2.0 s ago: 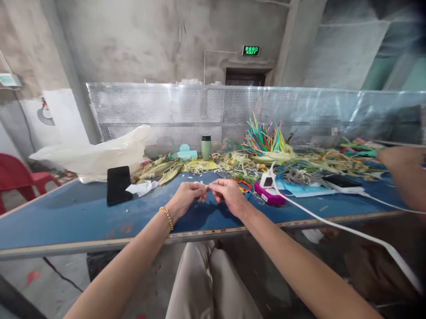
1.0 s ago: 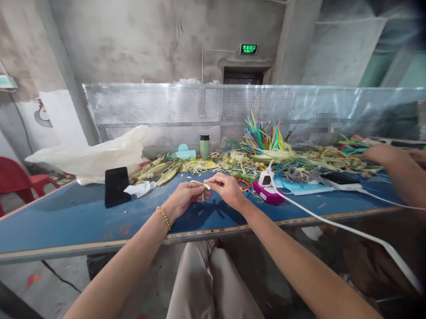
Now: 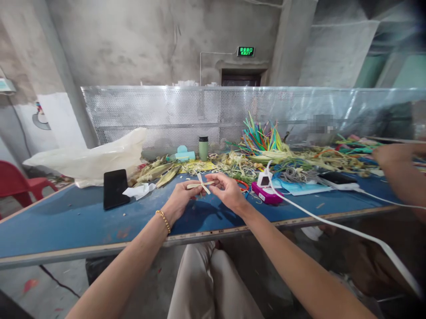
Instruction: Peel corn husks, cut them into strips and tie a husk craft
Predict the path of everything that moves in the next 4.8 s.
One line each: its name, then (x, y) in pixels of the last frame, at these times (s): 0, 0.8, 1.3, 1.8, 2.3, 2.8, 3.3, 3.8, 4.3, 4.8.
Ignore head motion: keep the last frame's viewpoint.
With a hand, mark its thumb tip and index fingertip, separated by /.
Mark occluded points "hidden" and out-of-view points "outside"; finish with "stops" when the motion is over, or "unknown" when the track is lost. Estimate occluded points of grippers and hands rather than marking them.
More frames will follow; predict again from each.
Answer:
small cross-shaped husk craft: (203, 185) (204, 186) (206, 190) (205, 190) (205, 189) (206, 190) (205, 188) (204, 188) (203, 193) (203, 194)
left hand: (207, 187)/(206, 190) (210, 188)/(207, 196) (207, 192)/(205, 198) (209, 192)/(205, 199) (208, 191)/(203, 193) (206, 192)/(205, 196) (211, 189)/(210, 196) stops
right hand: (209, 187)/(206, 178) (208, 187)/(206, 190) (210, 190)/(208, 181) (211, 189)/(208, 185) (207, 191)/(205, 191) (206, 192)/(207, 191) (208, 188)/(206, 184) (207, 187)/(208, 191) stops

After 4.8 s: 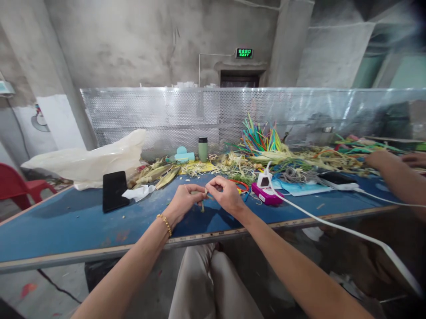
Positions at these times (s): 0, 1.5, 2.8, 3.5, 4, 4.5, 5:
small cross-shaped husk craft: (203, 196) (190, 183) (201, 193) (202, 198) (203, 200) (201, 187) (198, 193)
left hand: (210, 196)/(208, 195) (196, 183)/(195, 184) (207, 191)/(205, 198) (206, 197)/(204, 202) (206, 201)/(204, 203) (207, 187)/(201, 191) (160, 176)/(158, 177)
right hand: (208, 185)/(208, 191) (195, 195)/(198, 201) (202, 183)/(205, 188) (199, 186)/(204, 194) (201, 187)/(205, 197) (211, 171)/(215, 177) (208, 166)/(209, 170)

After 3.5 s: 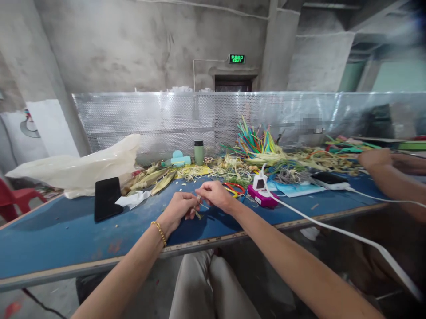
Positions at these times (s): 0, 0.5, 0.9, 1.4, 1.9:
small cross-shaped husk craft: (198, 203) (199, 204) (197, 192) (195, 198) (195, 198)
left hand: (202, 202)/(201, 207) (203, 205)/(200, 207) (203, 192)/(197, 196) (156, 181)/(154, 182) (162, 181)/(158, 180)
right hand: (195, 191)/(201, 198) (198, 192)/(202, 201) (207, 175)/(211, 180) (204, 170)/(205, 174) (199, 180)/(201, 184)

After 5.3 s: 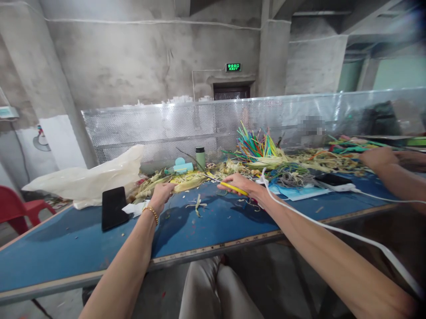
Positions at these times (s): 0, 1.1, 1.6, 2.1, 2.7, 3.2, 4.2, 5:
yellow-handled scissors: (230, 187) (242, 207) stops
broad pale corn husk: (186, 184) (171, 171) (170, 172) (169, 175) (178, 171) (173, 180) (187, 181) (190, 182)
left hand: (177, 187)/(176, 189) (174, 184)/(172, 180) (172, 183)/(171, 180) (173, 184)/(171, 181) (185, 185)/(181, 182) (180, 187)/(177, 188) (190, 191)/(191, 187) (193, 193)/(195, 191)
right hand: (216, 189)/(221, 188) (221, 193)/(222, 191) (204, 183)/(204, 180) (214, 170)/(212, 170) (182, 184)/(186, 184) (203, 163)/(201, 168) (188, 182)/(188, 185) (191, 184)/(193, 185)

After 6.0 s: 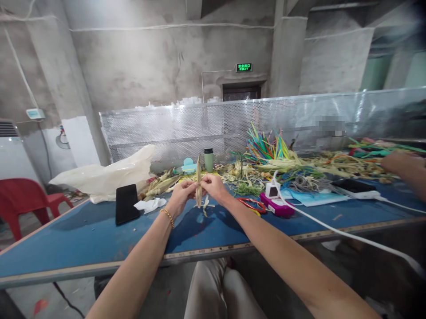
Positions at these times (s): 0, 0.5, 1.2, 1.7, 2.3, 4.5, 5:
broad pale corn husk: (198, 182) (198, 183) (198, 178) (195, 180) (193, 183) (231, 174) (234, 171)
left hand: (200, 186)/(199, 189) (199, 189)/(198, 191) (192, 185)/(189, 187) (195, 188)/(193, 184) (192, 178)/(195, 182) (172, 190)/(174, 188) (168, 190)/(170, 191)
right hand: (200, 185)/(201, 186) (201, 185)/(200, 187) (208, 175)/(207, 180) (202, 178)/(202, 182) (201, 180)/(201, 183) (241, 156)/(241, 162) (246, 155)/(245, 160)

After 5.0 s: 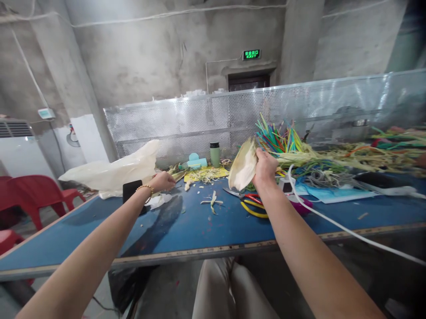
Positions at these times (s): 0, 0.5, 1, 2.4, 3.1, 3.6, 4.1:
broad pale corn husk: (243, 166) (252, 162) (250, 165) (241, 170) (239, 172) (207, 183) (177, 196)
narrow yellow-green corn husk: hidden hidden hidden hidden hidden (155, 158) (187, 158)
left hand: (174, 186)/(175, 187) (189, 191)/(189, 190) unknown
right hand: (257, 148)/(256, 154) (275, 146)/(272, 149) (268, 148)/(266, 153) (253, 150)/(252, 156) (249, 149)/(250, 159) (207, 159)/(209, 166) (179, 164)/(188, 169)

